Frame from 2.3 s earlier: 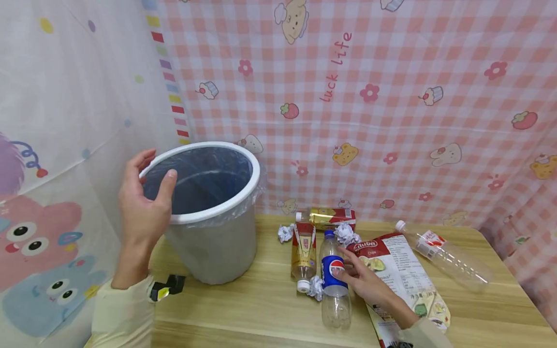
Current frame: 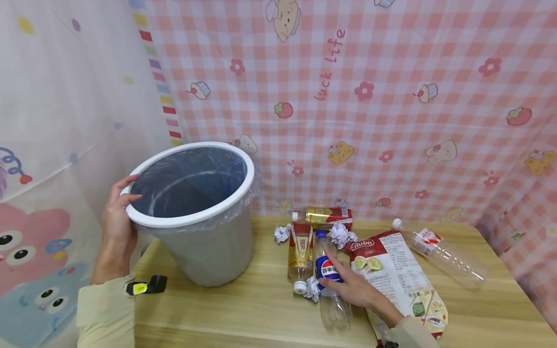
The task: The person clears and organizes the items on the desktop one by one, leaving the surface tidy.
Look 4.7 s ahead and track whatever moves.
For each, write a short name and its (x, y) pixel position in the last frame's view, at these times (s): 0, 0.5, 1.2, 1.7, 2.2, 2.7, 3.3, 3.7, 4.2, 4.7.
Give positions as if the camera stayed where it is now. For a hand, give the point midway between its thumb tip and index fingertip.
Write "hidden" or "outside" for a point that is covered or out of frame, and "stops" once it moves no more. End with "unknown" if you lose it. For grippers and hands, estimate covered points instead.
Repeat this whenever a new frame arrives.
Pepsi bottle with blue cap and label: (331, 279) (330, 278) (331, 278) (333, 275) (337, 256) (335, 238) (326, 218) (317, 204) (306, 190) (287, 169)
left hand: (144, 182) (142, 183) (145, 185) (150, 185) stops
right hand: (320, 259) (319, 259) (320, 257) (324, 251) (329, 234) (329, 215) (322, 197) (314, 183) (305, 167) (288, 145)

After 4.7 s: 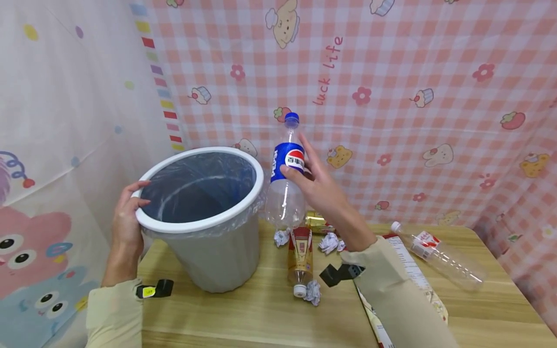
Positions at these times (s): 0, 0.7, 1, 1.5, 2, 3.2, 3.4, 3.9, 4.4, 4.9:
Pepsi bottle with blue cap and label: (287, 172) (254, 159) (241, 152) (230, 155) (221, 167) (199, 212) stops
right hand: (288, 149) (262, 138) (248, 133) (234, 139) (218, 153) (218, 158) (218, 158) (217, 158) (220, 156) (239, 150)

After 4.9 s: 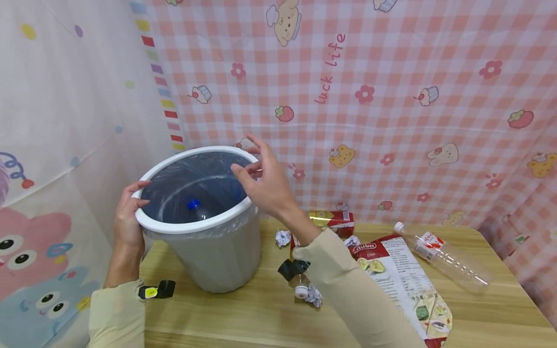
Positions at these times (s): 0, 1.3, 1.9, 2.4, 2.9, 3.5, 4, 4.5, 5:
right hand: (240, 150) (328, 174) (365, 204) (404, 218) (440, 228) (454, 236) (451, 247) (449, 253) (449, 255)

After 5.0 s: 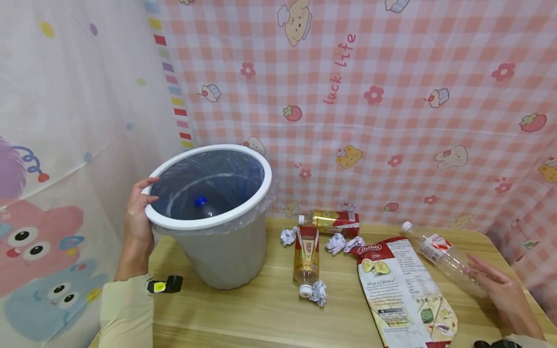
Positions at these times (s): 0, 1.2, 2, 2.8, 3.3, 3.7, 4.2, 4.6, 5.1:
clear water bottle with white cap and red-white label: (450, 258) (449, 256) (446, 246) (437, 230) (427, 222) (417, 213) (405, 203) (399, 197) (382, 183)
right hand: (456, 258) (457, 254) (456, 245) (450, 233) (444, 224) (435, 215) (422, 206) (417, 200) (402, 187)

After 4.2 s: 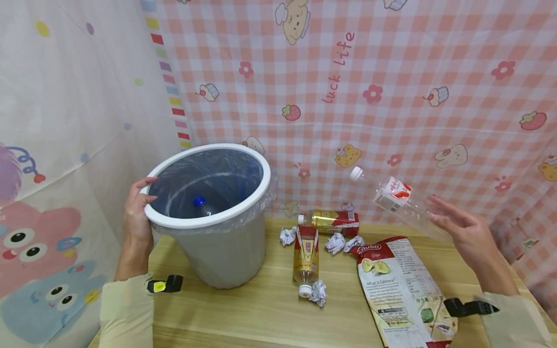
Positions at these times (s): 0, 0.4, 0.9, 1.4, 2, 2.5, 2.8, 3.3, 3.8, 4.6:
clear water bottle with white cap and red-white label: (404, 203) (396, 196) (377, 182) (358, 171) (329, 162) (302, 158) (288, 155) (264, 157) (239, 164) (222, 171)
right hand: (422, 205) (417, 199) (401, 186) (383, 175) (355, 164) (330, 157) (315, 155) (289, 154) (261, 159) (237, 166)

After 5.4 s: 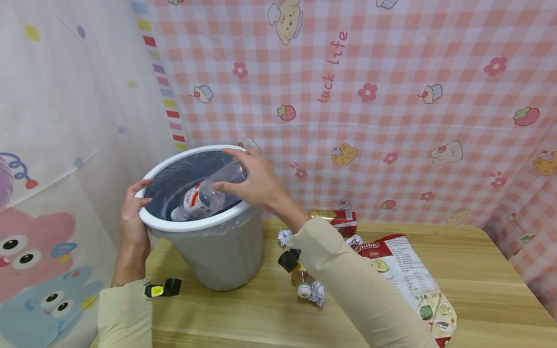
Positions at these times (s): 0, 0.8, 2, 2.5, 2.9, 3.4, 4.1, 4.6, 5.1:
right hand: (220, 168) (215, 175) (217, 174) (219, 175) (221, 176) (223, 177) (245, 179) (280, 179) (304, 189)

